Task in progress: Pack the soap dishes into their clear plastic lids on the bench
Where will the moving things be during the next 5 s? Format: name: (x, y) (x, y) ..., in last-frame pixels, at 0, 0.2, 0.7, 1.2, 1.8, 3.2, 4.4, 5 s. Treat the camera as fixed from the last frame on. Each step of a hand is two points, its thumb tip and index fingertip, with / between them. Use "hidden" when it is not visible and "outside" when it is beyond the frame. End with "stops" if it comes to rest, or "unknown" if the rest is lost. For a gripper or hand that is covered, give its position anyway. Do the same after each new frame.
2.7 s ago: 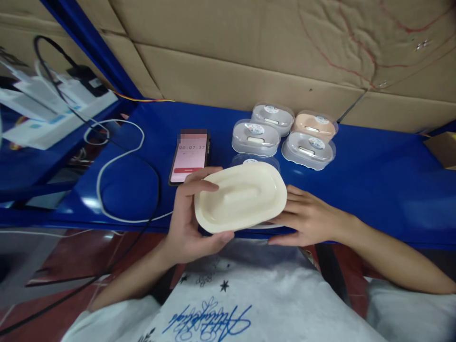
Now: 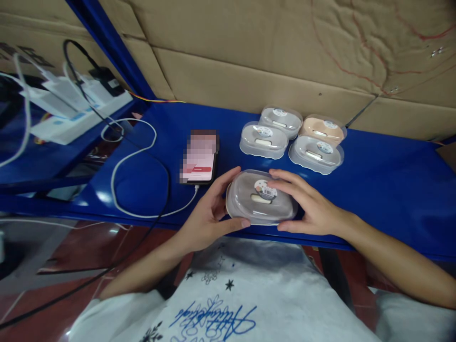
cream soap dish base: (261, 200) (261, 200) (260, 200) (261, 202) hidden (220, 114) stops
grey slotted soap tray: (261, 200) (261, 199) (260, 200) (261, 202) (225, 114) (220, 114) stops
clear plastic lid: (261, 196) (261, 195) (260, 196) (262, 197) (224, 110) (219, 109) stops
cream soap dish base: (264, 143) (264, 143) (264, 143) (264, 143) (264, 143) (264, 143) hidden (267, 195)
grey slotted soap tray: (264, 142) (264, 142) (264, 142) (264, 142) (264, 142) (264, 142) (262, 162) (270, 191)
clear plastic lid: (264, 138) (264, 138) (264, 138) (264, 138) (264, 138) (264, 138) (262, 152) (283, 172)
left hand: (250, 228)/(241, 170) (249, 224)/(241, 170) (247, 222)/(239, 169) (246, 223)/(240, 171) (262, 256)/(275, 228) (289, 182)/(298, 179) (291, 177)/(304, 155) (258, 212)/(254, 171)
right hand: (276, 229)/(267, 184) (276, 228)/(266, 183) (274, 231)/(266, 181) (275, 226)/(269, 182) (233, 130)/(221, 96) (302, 189)/(291, 186) (266, 185)/(261, 164) (286, 204)/(274, 178)

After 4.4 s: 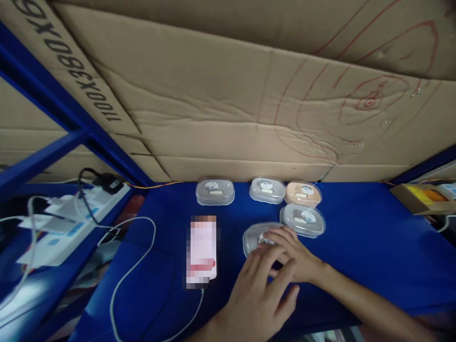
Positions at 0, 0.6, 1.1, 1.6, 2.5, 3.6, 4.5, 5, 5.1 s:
cream soap dish base: hidden (269, 271) (274, 286) (272, 277) (263, 315) (255, 300) (263, 277) (277, 296) (273, 287)
grey slotted soap tray: (259, 240) (272, 273) (276, 288) (272, 278) (272, 262) (269, 248) (264, 279) (278, 300) (274, 289)
clear plastic lid: (259, 237) (282, 273) (269, 239) (278, 235) (278, 235) (278, 235) (278, 235) (277, 238) (283, 240)
left hand: (290, 284)/(296, 262) (265, 295)/(254, 252) (264, 322)/(265, 265) (266, 308)/(257, 259) (250, 338)/(242, 290) (229, 290)/(243, 274) (245, 272)/(253, 263) (256, 280)/(267, 283) (251, 272)/(265, 273)
right hand: (267, 269)/(260, 247) (290, 296)/(275, 272) (280, 249)/(267, 240) (287, 309)/(270, 286) (283, 291)/(271, 273) (293, 272)/(284, 260) (284, 252)/(275, 229) (284, 253)/(277, 230) (291, 256)/(282, 232)

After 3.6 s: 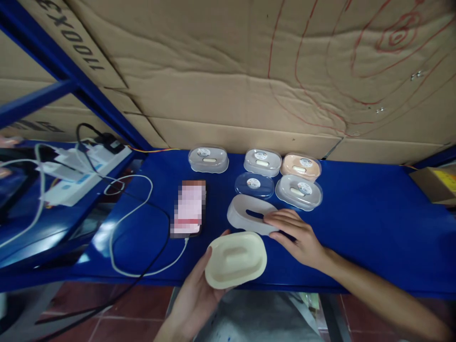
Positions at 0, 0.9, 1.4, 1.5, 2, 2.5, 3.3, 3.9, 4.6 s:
cream soap dish base: (236, 259) (245, 240) (255, 257) (253, 249) (247, 244) (249, 242) (244, 194) stops
grey slotted soap tray: (253, 215) (245, 241) (255, 259) (253, 251) (248, 245) (251, 243) (244, 194) stops
clear plastic lid: (254, 185) (254, 185) (260, 205) (264, 206) (249, 240) (251, 239) (244, 191) stops
cream soap dish base: (297, 193) (297, 193) (297, 193) (297, 193) (297, 193) (297, 193) (297, 193) (288, 214) (261, 245)
grey slotted soap tray: (299, 193) (299, 193) (299, 193) (299, 193) (299, 193) (299, 193) (299, 193) (288, 214) (261, 247)
clear plastic lid: (300, 190) (300, 190) (300, 190) (300, 190) (300, 190) (300, 190) (300, 190) (291, 211) (293, 195)
left hand: (209, 245)/(227, 235) (226, 232)/(236, 227) (233, 239)/(247, 245) (231, 233)/(246, 237) (223, 228)/(244, 230) (226, 234)/(244, 231) (233, 233)/(252, 230) (236, 233)/(257, 230) (237, 230)/(254, 227)
right hand: (271, 237)/(263, 224) (268, 220)/(261, 198) (268, 222)/(263, 200) (274, 224)/(267, 201) (264, 266)/(251, 238) (268, 263)/(253, 234) (253, 214)/(246, 189) (293, 235)/(291, 202) (297, 210)/(295, 189)

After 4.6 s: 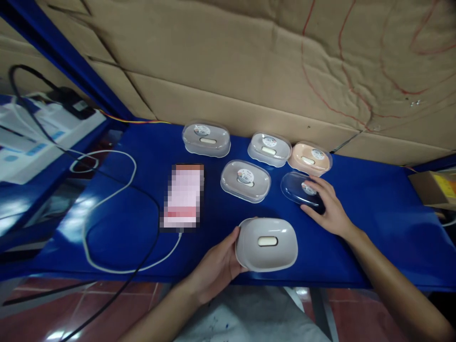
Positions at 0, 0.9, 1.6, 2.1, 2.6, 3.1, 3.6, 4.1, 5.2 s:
cream soap dish base: (267, 242) (265, 246) (256, 240) (261, 252) (261, 248) (260, 241) (259, 238) (264, 243) (263, 244)
grey slotted soap tray: (266, 244) (299, 216) (291, 210) (291, 210) (297, 215) (260, 243) (259, 241) (264, 246) (264, 247)
clear plastic lid: (301, 189) (302, 183) (302, 183) (302, 183) (302, 183) (302, 183) (301, 185) (287, 215) (266, 244)
left hand: (241, 225)/(258, 221) (239, 224)/(256, 217) (250, 263)/(239, 214) (241, 235)/(248, 220) (239, 226)/(250, 219) (241, 233)/(246, 216) (233, 227)/(247, 218) (241, 228)/(251, 221) (238, 228)/(250, 217)
right hand: (302, 205)/(305, 183) (298, 241)/(304, 205) (268, 285)/(261, 254) (282, 293)/(274, 263) (307, 244)/(309, 233) (286, 271)/(265, 260) (304, 204)/(303, 184) (288, 238)/(288, 202) (270, 274)/(262, 243)

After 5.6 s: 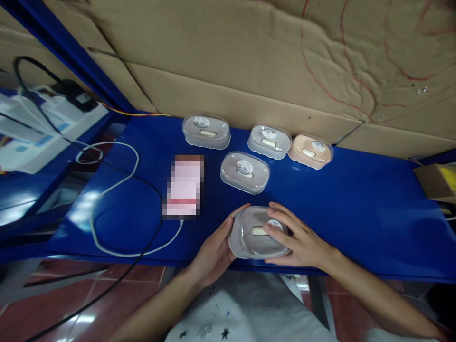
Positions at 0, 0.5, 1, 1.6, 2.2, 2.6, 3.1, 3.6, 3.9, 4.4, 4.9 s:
cream soap dish base: (260, 231) (265, 219) (331, 159) stops
grey slotted soap tray: (260, 234) (265, 222) (330, 159) stops
clear plastic lid: (262, 231) (267, 219) (335, 156) stops
cream soap dish base: (309, 153) (309, 153) (309, 153) (284, 186) (257, 223) (261, 236) (263, 234) (259, 247) (269, 240) (266, 243) (266, 243)
peach slotted soap tray: (310, 152) (310, 152) (310, 152) (286, 185) (257, 224) (261, 239) (260, 235) (272, 226) (271, 208) (278, 197) (278, 197)
clear plastic lid: (313, 148) (313, 148) (313, 148) (294, 177) (268, 216) (289, 191) (296, 174) stops
left hand: (233, 214)/(248, 206) (253, 253)/(244, 213) (251, 245)/(257, 218) (239, 238)/(249, 219) (231, 211)/(252, 210) (234, 219)/(249, 214) (254, 269)/(243, 206) (252, 261)/(240, 212) (242, 246)/(245, 221) (248, 262)/(253, 253) (254, 273)/(262, 226)
right hand: (267, 259)/(263, 228) (270, 242)/(261, 219) (307, 194)/(306, 166) unknown

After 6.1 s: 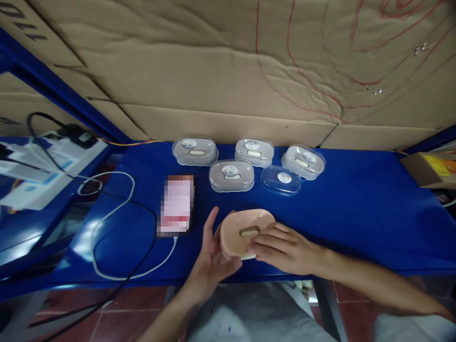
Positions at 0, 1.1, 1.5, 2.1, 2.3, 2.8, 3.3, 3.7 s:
cream soap dish base: (247, 235) (250, 229) (249, 229) (244, 225) (246, 227) (254, 255) (246, 242) (243, 225)
peach slotted soap tray: (247, 233) (249, 230) (248, 230) (243, 226) (245, 228) (256, 233) (246, 219) (243, 203)
left hand: (241, 259)/(215, 209) (220, 224)/(234, 217) (218, 225)/(235, 215) (218, 225)/(232, 214) (220, 226)/(231, 216) (248, 258)/(231, 224) (228, 241)/(220, 220) (227, 239)/(224, 215)
right hand: (259, 256)/(250, 250) (262, 254)/(249, 248) (259, 254)/(247, 248) (261, 237)/(249, 231) (262, 244)/(253, 229) (269, 242)/(261, 219) (266, 272)/(259, 207) (265, 246)/(260, 205)

